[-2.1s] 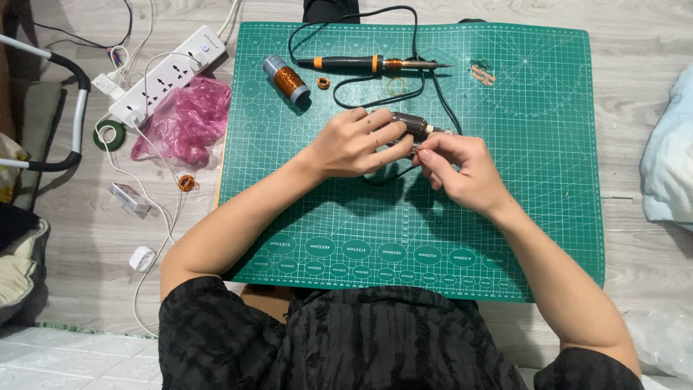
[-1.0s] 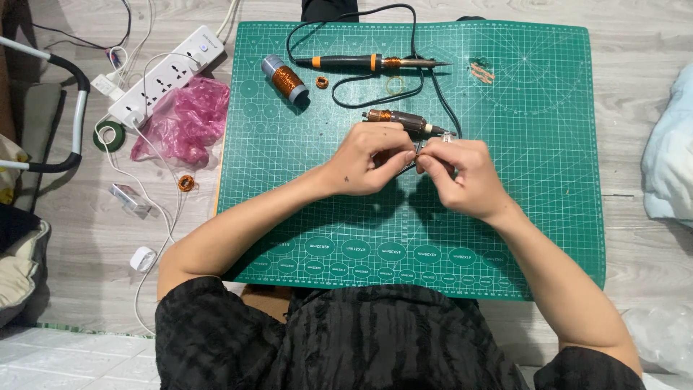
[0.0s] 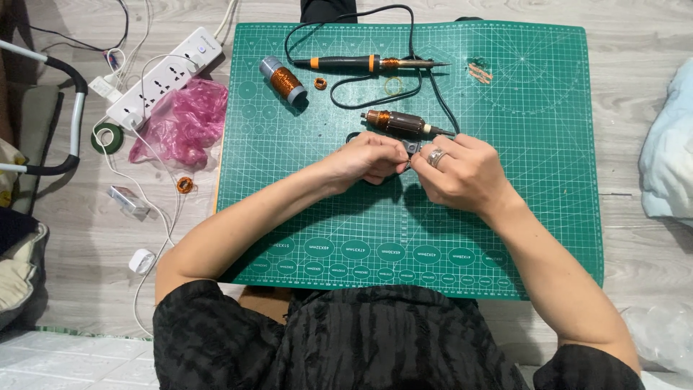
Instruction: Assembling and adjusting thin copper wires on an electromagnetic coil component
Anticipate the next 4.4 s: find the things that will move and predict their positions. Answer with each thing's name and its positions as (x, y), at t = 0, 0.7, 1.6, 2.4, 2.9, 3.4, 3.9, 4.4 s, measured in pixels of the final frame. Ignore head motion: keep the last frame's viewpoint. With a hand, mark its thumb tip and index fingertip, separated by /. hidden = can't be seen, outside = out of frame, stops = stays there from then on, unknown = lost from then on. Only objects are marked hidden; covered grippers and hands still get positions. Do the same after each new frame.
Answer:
small twisted copper wire piece: (409, 159) (411, 147) (415, 144) (414, 152) (414, 154) (413, 144) stops
left hand: (405, 157)/(406, 173) (408, 149)/(410, 161) (402, 137)/(413, 139) (411, 150)/(405, 162) (413, 148)/(409, 168) (409, 145)/(412, 136) (409, 139)/(414, 137) (407, 135)/(408, 138)
right hand: (419, 156)/(426, 166) (416, 146)/(418, 147) (422, 148)/(411, 166) (416, 148)/(409, 167) (421, 149)/(414, 161) (416, 146)/(420, 151) (414, 147)/(415, 150) (416, 144)/(414, 139)

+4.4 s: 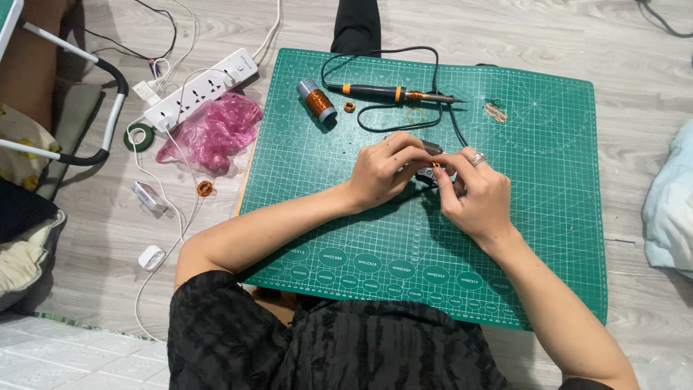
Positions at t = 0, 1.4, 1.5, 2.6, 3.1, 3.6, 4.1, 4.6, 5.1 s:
left hand: (428, 157)/(429, 160) (430, 167)/(426, 163) (428, 166)/(427, 164) (429, 165)/(427, 161) (428, 165)/(425, 162) (428, 164)/(427, 162) (431, 166)/(430, 167) (433, 171)/(430, 172) (428, 165)/(429, 164)

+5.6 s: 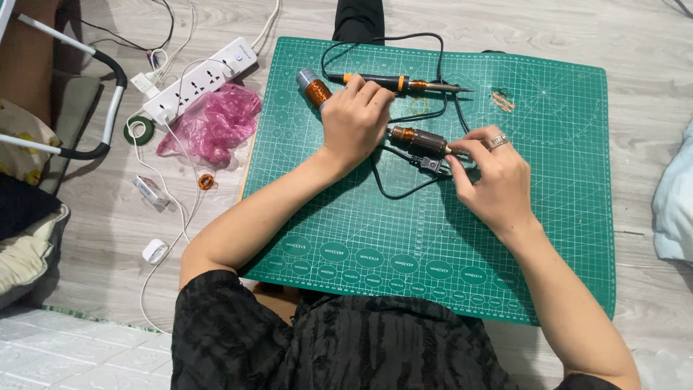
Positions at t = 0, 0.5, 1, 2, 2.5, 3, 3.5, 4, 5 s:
dark cylindrical component with copper winding: (427, 142) (427, 142) (427, 142) (427, 144) (428, 145) (429, 146) (429, 145) (426, 136) (438, 165)
left hand: (385, 95)/(386, 101) (361, 96)/(365, 100) (358, 100)/(364, 102) (426, 156)/(439, 140) (427, 156)/(438, 140) (427, 156)/(438, 139) (426, 151)/(443, 132) (422, 143)/(437, 114) (431, 180)/(438, 177)
right hand: (450, 153)/(452, 149) (448, 160)/(448, 155) (448, 161)/(448, 156) (445, 165)/(443, 158) (445, 165)/(445, 160) (446, 165)/(446, 160) (446, 164)/(448, 151) (447, 161)/(472, 117) (442, 166)/(439, 151)

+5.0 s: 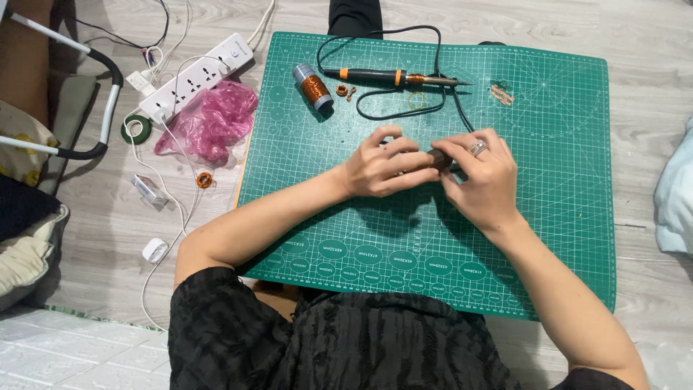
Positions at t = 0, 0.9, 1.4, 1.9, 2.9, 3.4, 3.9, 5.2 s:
dark cylindrical component with copper winding: (434, 160) (415, 140) (426, 141) (428, 145) (427, 145) (427, 145) (426, 147) (425, 158)
left hand: (428, 176)/(436, 173) (430, 151)/(433, 116) (434, 153)/(440, 118) (436, 156)/(441, 126) (435, 152)/(436, 131) (432, 151)/(437, 130) (433, 150)/(441, 132) (437, 154)/(441, 143)
right hand: (440, 161)/(437, 146) (431, 160)/(443, 131) (456, 151)/(463, 127) (447, 147)/(450, 143) (454, 144)/(456, 148) (457, 144)/(452, 146) stops

